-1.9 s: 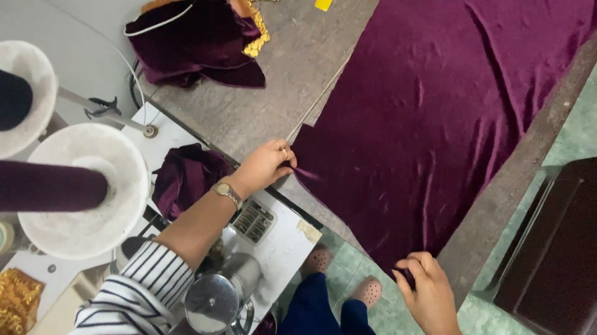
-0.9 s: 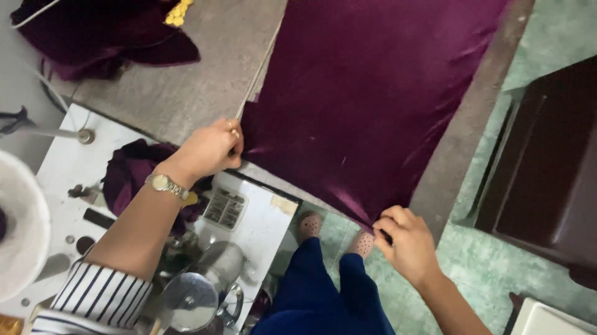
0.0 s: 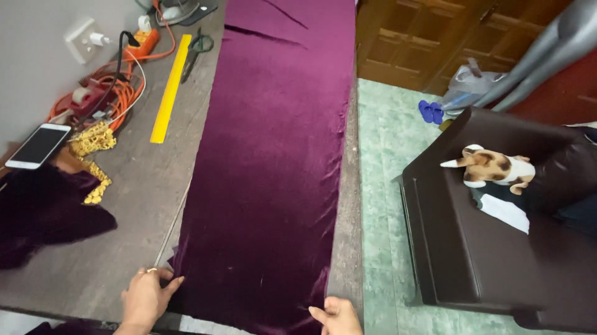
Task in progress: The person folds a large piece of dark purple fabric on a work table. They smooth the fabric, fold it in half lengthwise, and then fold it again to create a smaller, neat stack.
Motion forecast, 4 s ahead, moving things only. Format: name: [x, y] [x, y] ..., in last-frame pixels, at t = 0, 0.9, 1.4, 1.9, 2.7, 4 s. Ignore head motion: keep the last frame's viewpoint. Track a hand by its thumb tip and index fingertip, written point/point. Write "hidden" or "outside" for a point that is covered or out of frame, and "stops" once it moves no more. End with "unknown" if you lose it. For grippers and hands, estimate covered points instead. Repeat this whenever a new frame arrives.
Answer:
left hand: [182, 279]/[172, 279] [174, 280]/[160, 271] [188, 308]/[186, 308] [194, 305]/[191, 299] [198, 277]/[180, 264] [350, 78]/[347, 80]
right hand: [310, 308]/[331, 317] [311, 304]/[316, 305] [344, 324]/[347, 320] unknown

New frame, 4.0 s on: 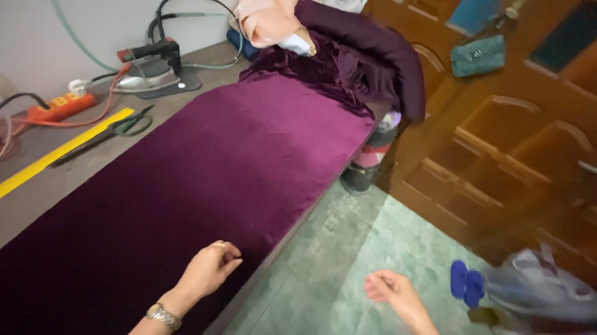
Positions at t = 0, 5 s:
large dark purple velvet fabric: [187, 191] [214, 223]
right hand: [374, 275]/[366, 281] [248, 68]/[246, 68]

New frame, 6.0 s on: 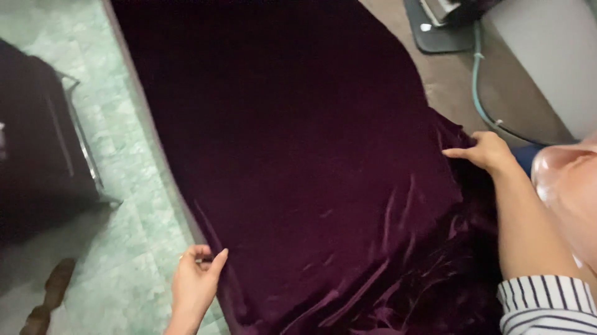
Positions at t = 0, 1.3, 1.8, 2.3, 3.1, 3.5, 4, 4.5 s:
large dark purple velvet fabric: [280, 112] hidden hidden [256, 53] [289, 129] [288, 125] [297, 131] [287, 56]

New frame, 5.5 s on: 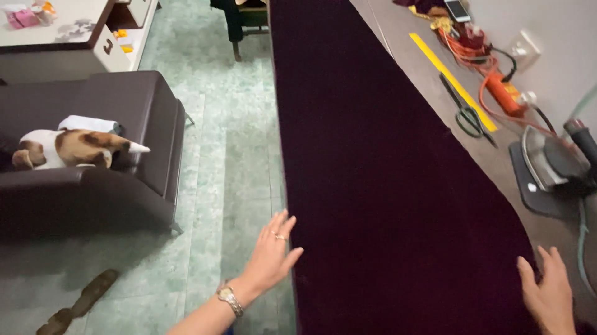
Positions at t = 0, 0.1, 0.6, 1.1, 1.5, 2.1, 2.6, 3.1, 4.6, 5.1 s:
large dark purple velvet fabric: [382, 167] [382, 167] [382, 167] [382, 167] [382, 167] [382, 167] [382, 167] [375, 221] [361, 226] [363, 223]
left hand: [300, 249]/[293, 219] [279, 221]/[272, 194] [197, 98]/[198, 88] [231, 45]/[236, 41] [272, 30]/[278, 31] [353, 64]/[356, 69] [437, 117]/[436, 119] [449, 142]/[454, 135] [454, 143]/[455, 138] [455, 143]/[457, 138]
right hand: [521, 262]/[538, 248] [493, 231]/[507, 218] [409, 133]/[414, 129] [402, 93]/[404, 96] [415, 108]/[419, 112] [417, 188]/[421, 193] [516, 260]/[519, 259] [517, 235]/[530, 236] [529, 249]/[538, 251] [523, 242]/[535, 238]

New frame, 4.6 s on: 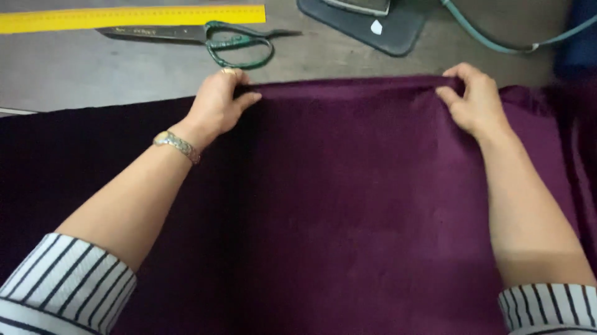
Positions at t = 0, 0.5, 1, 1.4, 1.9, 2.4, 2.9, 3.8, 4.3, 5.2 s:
large dark purple velvet fabric: [308, 214] [305, 211] [318, 224] [318, 224] [318, 224] [318, 224] [215, 199] [231, 210] [233, 214] [216, 188]
left hand: [259, 96]/[248, 86] [256, 92]/[250, 84] [203, 130]/[191, 105] [148, 248]/[137, 230] outside outside [35, 109]/[31, 103] [66, 132]/[62, 116] [69, 123]/[62, 109] outside
right hand: [439, 89]/[444, 80] [431, 92]/[434, 78] outside outside outside [276, 238]/[271, 224] [204, 104]/[203, 88] [211, 116]/[203, 102] [217, 108]/[214, 94] [39, 147]/[43, 125]

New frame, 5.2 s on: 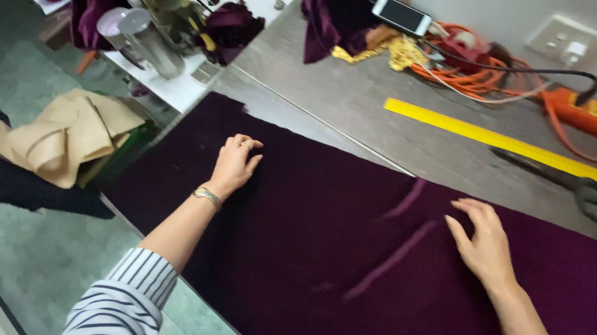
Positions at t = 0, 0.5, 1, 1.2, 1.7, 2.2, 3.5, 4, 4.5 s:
large dark purple velvet fabric: [382, 256] [382, 256] [363, 245] [365, 247] [368, 246] [368, 246] [316, 220] [308, 229] [319, 241]
left hand: [260, 157]/[261, 146] [221, 110]/[223, 104] [257, 132]/[253, 125] [255, 132]/[247, 129] [285, 154]/[293, 134] [245, 162]/[245, 129] [204, 118]/[195, 109] [228, 131]/[234, 108] [249, 124]/[247, 113]
right hand: [449, 219]/[453, 205] [410, 214]/[424, 202] [402, 210]/[425, 198] [397, 210]/[420, 198] [427, 200]/[450, 189] [350, 228]/[368, 202] [350, 225]/[370, 204] [344, 238]/[367, 220] [340, 265]/[361, 247]

